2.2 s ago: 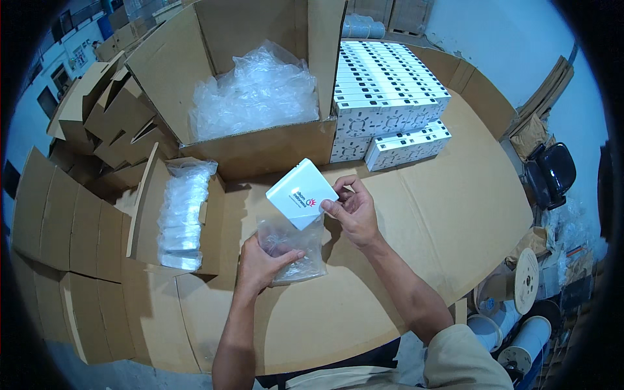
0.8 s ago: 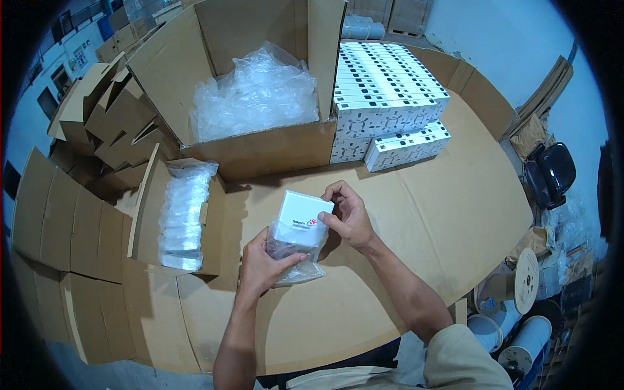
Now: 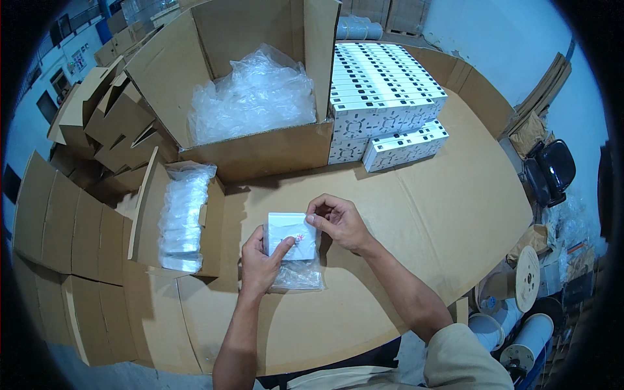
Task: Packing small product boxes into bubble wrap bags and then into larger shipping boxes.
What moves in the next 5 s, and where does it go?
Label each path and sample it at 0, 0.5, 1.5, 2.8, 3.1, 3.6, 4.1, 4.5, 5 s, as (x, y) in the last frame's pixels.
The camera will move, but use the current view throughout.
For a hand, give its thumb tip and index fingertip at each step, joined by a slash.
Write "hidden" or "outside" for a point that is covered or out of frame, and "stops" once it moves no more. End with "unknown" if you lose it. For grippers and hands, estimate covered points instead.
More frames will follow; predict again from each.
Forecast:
clear plastic wrap bag: (295, 255) (287, 248) (288, 234) (288, 229) (289, 231) (289, 224) stops
left hand: (292, 238)/(285, 229) (267, 227)/(268, 224) (249, 224)/(250, 223) (277, 231)/(278, 225) (276, 229)/(277, 225) (268, 217)/(259, 217) (267, 218)/(259, 215) (268, 218)/(259, 214) (288, 240)/(284, 235)
right hand: (308, 220)/(307, 211) (296, 234)/(296, 217) (312, 208)/(309, 204) (304, 227)/(297, 219) (309, 224)/(309, 223) (305, 208)/(309, 205) (301, 231)/(293, 219) (300, 228)/(295, 214) (302, 228)/(297, 215)

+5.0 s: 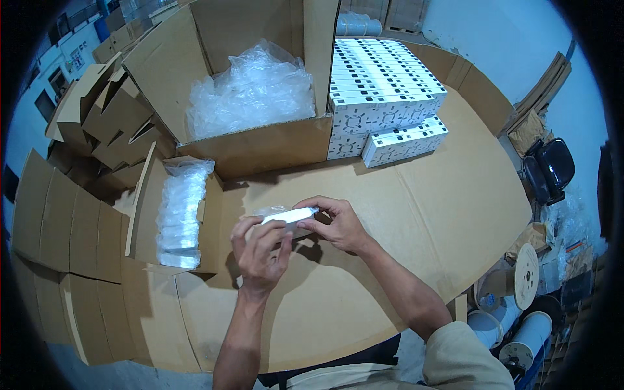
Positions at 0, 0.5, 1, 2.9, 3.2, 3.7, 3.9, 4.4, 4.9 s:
small white product box with red logo: (291, 220) (289, 222) (287, 227) (174, 243) (173, 249) (173, 260) (177, 262) stops
clear plastic wrap bag: (288, 219) (288, 222) (286, 227) (171, 241) (170, 248) (171, 259) (176, 261) stops
left hand: (287, 236)/(283, 231) (285, 229)/(277, 215) (288, 233)/(280, 219) (289, 316)/(267, 291) (287, 315)/(268, 296) (285, 318)/(266, 294) (287, 317)/(267, 292) (284, 317)/(263, 291) (214, 244)/(150, 255)
right hand: (301, 224)/(296, 210) (302, 224)/(296, 210) (309, 225)/(300, 208) (212, 258)/(199, 237) (211, 263)/(175, 245) (200, 283)/(172, 248) (207, 297)/(178, 252) (215, 290)/(185, 246) (294, 283)/(272, 239)

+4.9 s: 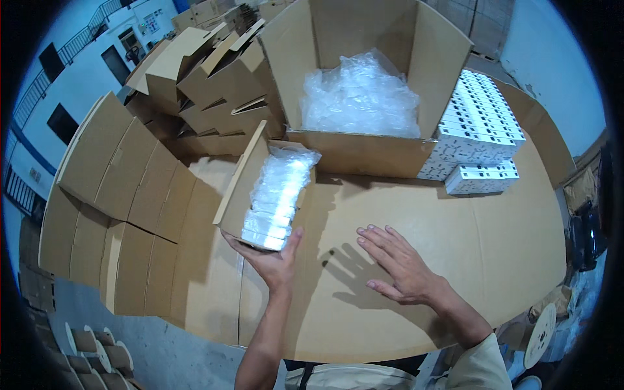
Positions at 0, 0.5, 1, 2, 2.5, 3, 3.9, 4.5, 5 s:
small white product box with red logo: (264, 240) (258, 244) (289, 249) (335, 254) (329, 252) hidden hidden hidden hidden
clear plastic wrap bag: (264, 239) (258, 242) (289, 249) (335, 254) (329, 252) hidden hidden hidden hidden
oblong cardboard shipping box with hinged lid: (274, 197) (281, 203) (335, 236) (377, 252) (373, 251) (377, 253) (381, 262) stops
left hand: (299, 230)/(227, 225) (283, 231)/(231, 220) (297, 261)/(268, 220) (340, 274)/(304, 210) (332, 272)/(300, 216) (337, 279)/(324, 245) (334, 285)/(326, 256) (332, 281)/(327, 262) (329, 283)/(327, 270)
right hand: (367, 283)/(361, 239) (365, 306)/(363, 267) (376, 282)/(409, 228) (414, 292)/(418, 244) (398, 280)/(420, 242) (398, 283)/(402, 259) (404, 272)/(436, 255) (385, 289)/(394, 281) (384, 285)/(392, 282)

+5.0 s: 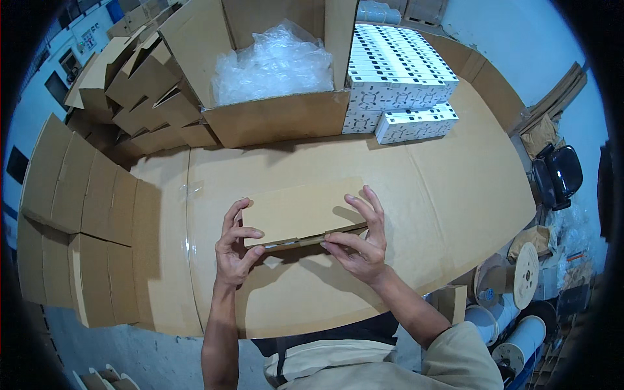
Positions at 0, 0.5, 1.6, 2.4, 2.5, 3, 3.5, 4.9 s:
oblong cardboard shipping box with hinged lid: (305, 217) (307, 217) (305, 215) (302, 215) (302, 215) (278, 203) (146, 201) (68, 278)
left hand: (267, 251)/(261, 237) (266, 249)/(267, 243) (301, 248)/(288, 238) (287, 244)/(277, 233) (286, 247)/(262, 215) (267, 248)/(227, 213) (152, 258)/(105, 241) (72, 306)/(57, 320)
right hand: (325, 244)/(331, 239) (361, 229)/(360, 216) (324, 243)/(325, 238) (346, 230)/(350, 223) (352, 233)/(353, 221) (402, 199)/(391, 190) (407, 195)/(395, 192) (407, 192)/(397, 191)

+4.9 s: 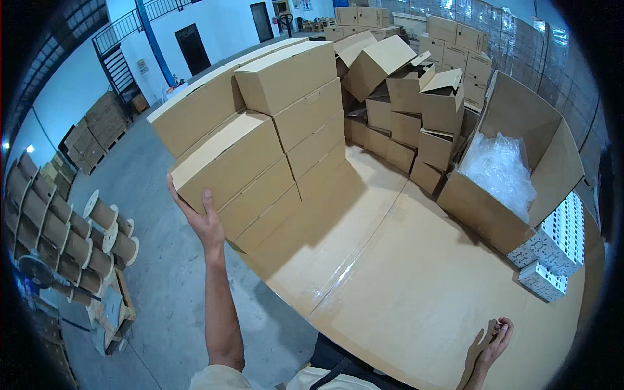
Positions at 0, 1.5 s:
left hand: (208, 188)/(170, 176) (364, 110)/(363, 87)

